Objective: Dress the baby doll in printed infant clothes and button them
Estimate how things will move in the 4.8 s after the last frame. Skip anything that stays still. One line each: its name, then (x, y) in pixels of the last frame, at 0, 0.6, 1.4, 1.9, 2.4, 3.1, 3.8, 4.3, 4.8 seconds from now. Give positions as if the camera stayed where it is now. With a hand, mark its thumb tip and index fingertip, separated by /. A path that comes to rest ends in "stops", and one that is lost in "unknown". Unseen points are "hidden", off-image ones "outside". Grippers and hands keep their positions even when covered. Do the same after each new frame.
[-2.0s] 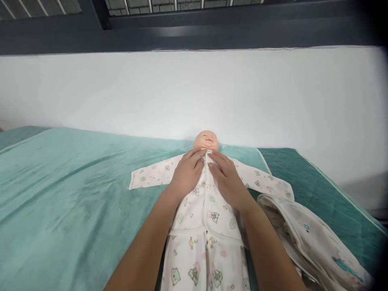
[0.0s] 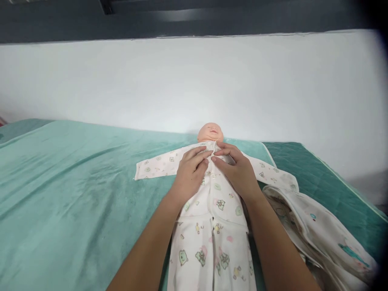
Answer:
left hand: (205, 160)/(215, 152) (205, 161)/(218, 151) (206, 162)/(213, 160) (213, 174)/(214, 177) (214, 176)/(213, 179) (216, 180)/(214, 178) (217, 180)/(213, 179) (218, 179)/(213, 179) (202, 161)/(198, 164)
right hand: (215, 157)/(216, 156) (219, 154)/(218, 154) (228, 164)/(226, 163) (217, 179)/(220, 175) (218, 176)/(221, 177) (219, 176)/(221, 179) (220, 175)/(221, 180) (219, 176)/(217, 178) (232, 170)/(231, 173)

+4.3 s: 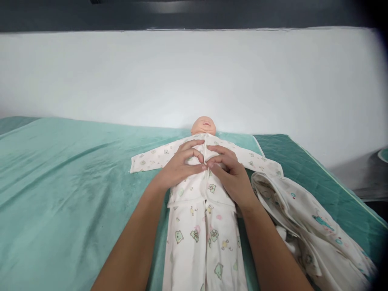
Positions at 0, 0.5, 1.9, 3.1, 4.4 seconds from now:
printed infant shirt: (205, 171) (202, 168) (237, 173) (238, 179) (166, 180)
left hand: (209, 166)/(204, 167) (193, 150)/(190, 153) (169, 150)/(176, 141) (164, 150)/(168, 142) (164, 150)/(168, 145)
right hand: (210, 164)/(208, 166) (221, 158)/(221, 161) (241, 156)/(245, 151) (236, 149)/(228, 141) (170, 156)/(169, 145)

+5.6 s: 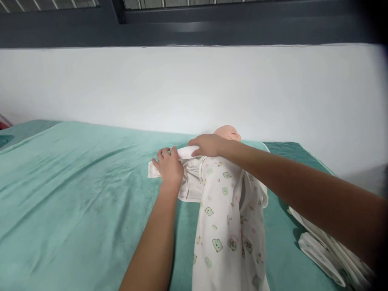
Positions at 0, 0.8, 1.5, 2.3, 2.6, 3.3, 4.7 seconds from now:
printed infant shirt: (190, 179) (187, 182) (255, 185) (253, 181) (252, 180) (258, 178) (173, 177)
printed infant pants: (230, 226) (230, 226) (230, 226) (230, 226) (230, 226) (230, 226) (225, 220)
baby doll: (227, 136) (218, 139) (216, 139) (211, 137) (209, 136) (207, 137) (213, 150)
left hand: (177, 160)/(177, 148) (181, 159)/(180, 148) (251, 161)/(249, 161) (245, 164)/(247, 159) (244, 155)/(245, 150) (246, 156)/(246, 149) (219, 170)/(224, 164)
right hand: (193, 154)/(188, 149) (247, 161)/(246, 152) (256, 157)/(250, 156) (258, 155)/(253, 158) (265, 154)/(257, 156) (286, 156)/(291, 149) (227, 168)/(226, 155)

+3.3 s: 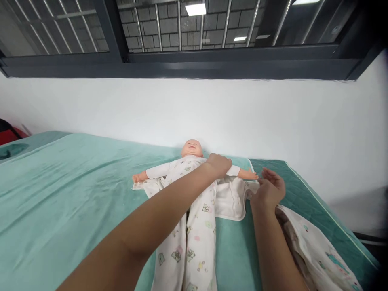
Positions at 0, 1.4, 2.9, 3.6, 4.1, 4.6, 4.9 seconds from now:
printed infant shirt: (231, 197) (149, 192) stops
printed infant pants: (190, 233) (191, 237) (192, 246) (191, 246) (189, 244) (189, 247) (190, 247)
baby doll: (192, 154) (198, 164) stops
left hand: (225, 174)/(227, 167) (188, 188)/(193, 182) (197, 189)/(188, 192) (197, 189)/(187, 191) (196, 190)/(184, 188) (196, 193)/(182, 189) (197, 193)/(184, 189)
right hand: (261, 177)/(266, 170) (199, 185)/(199, 173) (207, 187)/(207, 192) (204, 187)/(205, 188) (202, 190)/(202, 192) (199, 193)/(211, 197) (199, 203)/(213, 199)

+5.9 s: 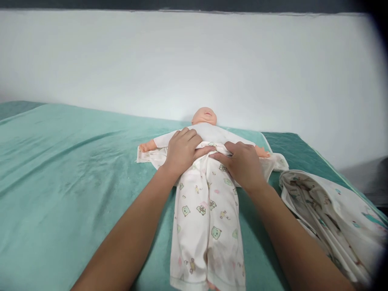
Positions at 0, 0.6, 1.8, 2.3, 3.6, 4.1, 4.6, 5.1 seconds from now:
printed infant pants: (207, 213) (210, 216) (212, 232) (213, 232) (211, 224) stops
left hand: (213, 148)/(199, 148) (213, 156)/(199, 157) (202, 184)/(196, 188) (192, 190)/(198, 191) (181, 187)/(190, 175) stops
right hand: (213, 152)/(228, 160) (217, 151)/(223, 156) (225, 191)/(227, 184) (225, 190)/(228, 182) (226, 160)/(217, 150) (227, 155)/(223, 141) (236, 150)/(229, 140) (237, 158)/(234, 157)

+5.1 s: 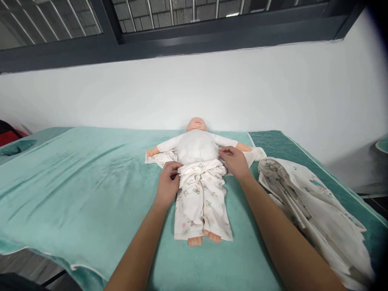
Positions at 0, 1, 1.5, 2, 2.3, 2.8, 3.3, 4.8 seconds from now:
right hand: (220, 152)/(219, 152) (223, 161)/(214, 150) (224, 158)/(217, 143) (212, 162)/(214, 139) (209, 164)/(212, 138) (212, 162)/(210, 140) (223, 166)/(211, 161) (224, 180)/(219, 167)

